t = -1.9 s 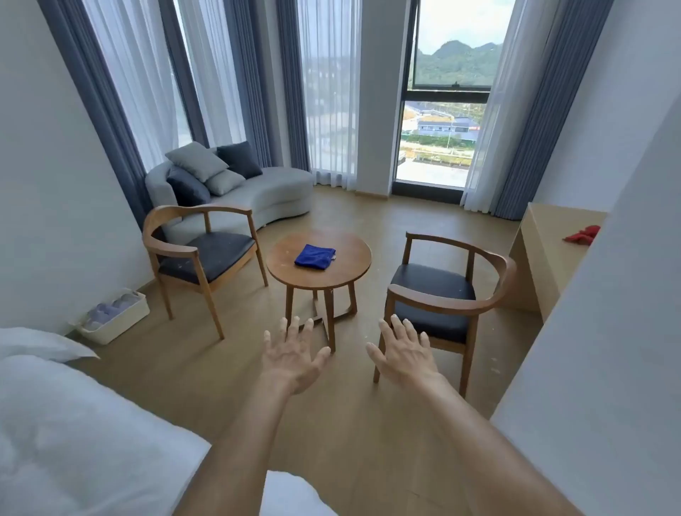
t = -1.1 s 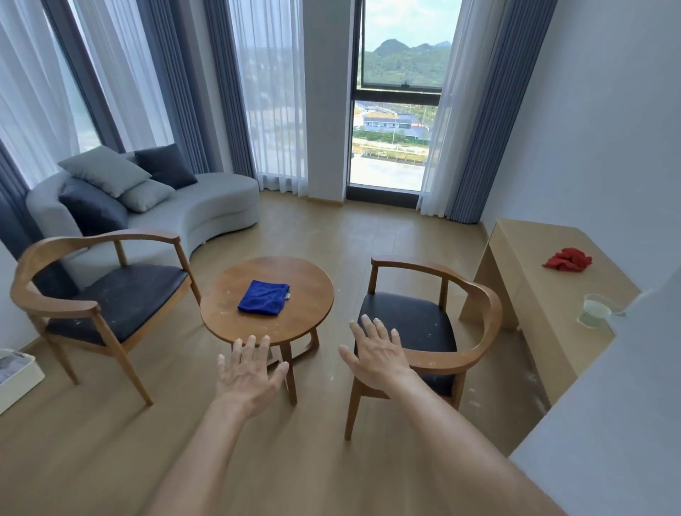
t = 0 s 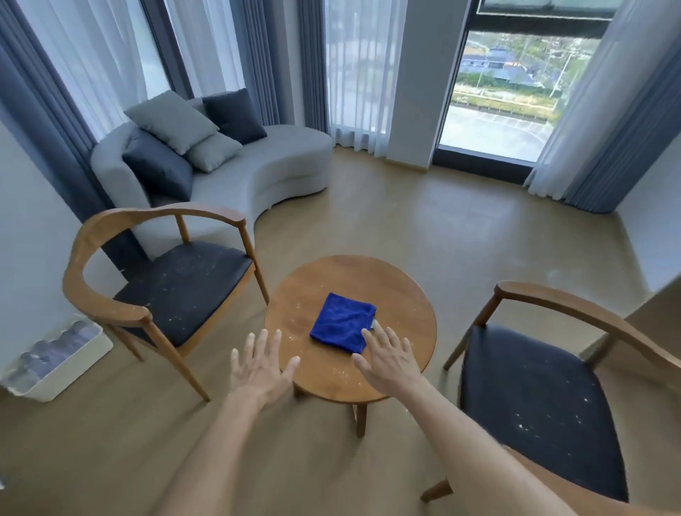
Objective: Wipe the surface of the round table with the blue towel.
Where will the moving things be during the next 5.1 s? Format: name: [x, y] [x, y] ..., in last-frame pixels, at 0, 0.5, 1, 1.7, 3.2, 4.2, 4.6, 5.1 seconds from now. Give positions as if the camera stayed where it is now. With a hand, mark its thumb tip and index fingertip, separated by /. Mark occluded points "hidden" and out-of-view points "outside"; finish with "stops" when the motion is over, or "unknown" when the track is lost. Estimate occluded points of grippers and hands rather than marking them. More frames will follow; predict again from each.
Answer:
blue towel: [343, 322] [343, 322] [343, 322] [342, 323] [346, 334] [400, 317] [411, 311] [360, 295]
left hand: [294, 352]/[275, 325] [323, 307]/[315, 289] [330, 295]/[326, 282] [335, 298]/[338, 293] [313, 309]/[314, 313] [338, 317]/[340, 308] stops
right hand: [354, 350]/[365, 325] [351, 309]/[365, 296] [348, 297]/[360, 290] [367, 320]/[365, 311] [342, 336]/[351, 325] [389, 308]/[407, 307] [401, 310]/[412, 302] [353, 301]/[355, 289]

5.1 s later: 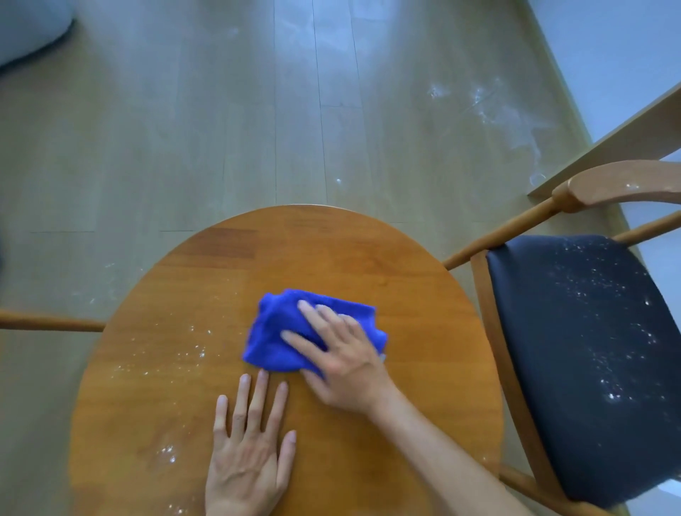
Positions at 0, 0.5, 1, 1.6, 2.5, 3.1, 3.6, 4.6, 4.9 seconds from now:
blue towel: [311, 332] [299, 287] [379, 317] [314, 339] [294, 397] [319, 463] outside outside outside
left hand: [288, 423]/[274, 385] [287, 423]/[273, 385] [286, 425]/[277, 383] [348, 347]/[335, 300] [313, 420]/[328, 366] [350, 498]/[363, 435] outside/[204, 473] outside/[398, 468] [202, 487]/[186, 440]
right hand: [304, 360]/[293, 325] [267, 302]/[281, 264] [340, 318]/[366, 293] [381, 349]/[393, 320] [383, 350]/[396, 319] [382, 351]/[396, 321] [381, 352]/[395, 320] [391, 357]/[396, 325] [330, 515]/[363, 461]

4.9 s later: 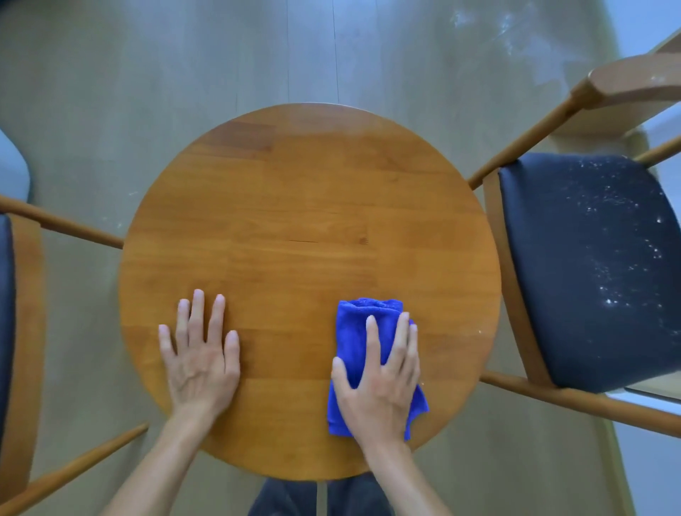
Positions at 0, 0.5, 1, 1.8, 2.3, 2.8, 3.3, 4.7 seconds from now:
blue towel: [373, 366] [422, 374] [361, 367] [484, 306] [366, 342] [373, 163] [367, 213] [273, 315]
left hand: [231, 334]/[215, 302] [230, 334]/[210, 299] [230, 333]/[211, 299] [231, 334]/[212, 297] [230, 336]/[217, 301] [225, 312]/[205, 275] [224, 314]/[207, 278] [228, 301]/[212, 274]
right hand: [340, 360]/[369, 323] [407, 376]/[416, 340] [338, 379]/[336, 343] [463, 291]/[485, 270] [350, 359]/[337, 324] [344, 149]/[374, 126] [351, 224]/[351, 189] [350, 275]/[349, 252]

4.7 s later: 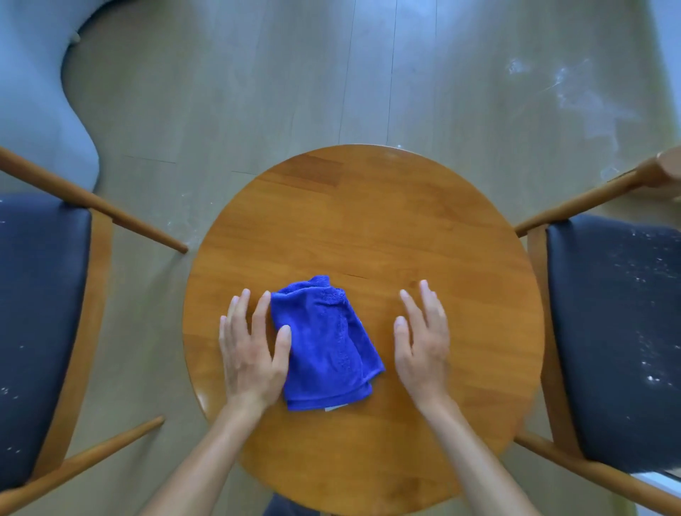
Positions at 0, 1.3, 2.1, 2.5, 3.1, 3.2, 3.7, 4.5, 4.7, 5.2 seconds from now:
blue towel: [323, 346] [285, 332] [264, 260] [417, 358] [404, 309] [481, 303] [304, 269] [327, 203] [482, 223] [379, 322]
left hand: [286, 327]/[271, 297] [304, 340]/[310, 299] [283, 260]/[275, 225] [455, 363]/[444, 327] [274, 323]/[263, 289] [274, 323]/[263, 288] [273, 324]/[263, 290] [277, 318]/[268, 281] [276, 323]/[267, 287] [275, 322]/[267, 289]
right hand: [402, 319]/[401, 294] [432, 325]/[438, 298] [434, 324]/[437, 298] [480, 328]/[479, 302] [386, 314]/[386, 282] [456, 293]/[477, 269] [290, 284]/[282, 254] [329, 223]/[312, 195] [462, 228]/[470, 202] [346, 317]/[373, 290]

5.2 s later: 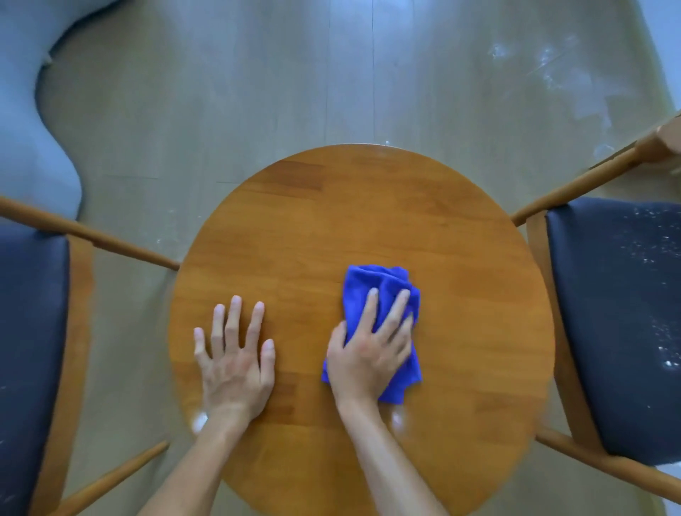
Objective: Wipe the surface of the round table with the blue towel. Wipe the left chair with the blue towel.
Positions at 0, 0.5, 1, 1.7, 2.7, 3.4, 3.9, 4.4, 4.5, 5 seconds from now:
blue towel: [377, 332] [373, 408] [381, 419] hidden hidden hidden hidden hidden hidden hidden
left hand: [266, 341]/[256, 306] [298, 366]/[297, 350] [332, 391]/[332, 351] unknown
right hand: [341, 329]/[368, 297] [368, 424]/[359, 386] [372, 371]/[366, 365] unknown

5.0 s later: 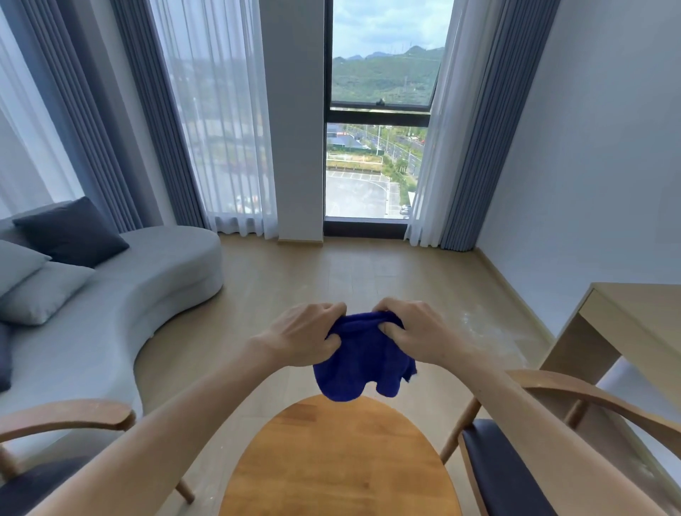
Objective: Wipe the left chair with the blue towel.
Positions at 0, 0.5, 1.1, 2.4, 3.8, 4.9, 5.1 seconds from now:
blue towel: [362, 353] [349, 363] [356, 345] outside outside [38, 480] [7, 513]
left hand: [336, 329]/[335, 328] [335, 313]/[341, 313] [368, 332]/[364, 298] [86, 501]/[79, 459] outside outside outside
right hand: [382, 317]/[370, 316] [361, 317]/[360, 319] [363, 315]/[361, 280] outside/[88, 500] outside [33, 504]/[35, 477] outside/[11, 502]

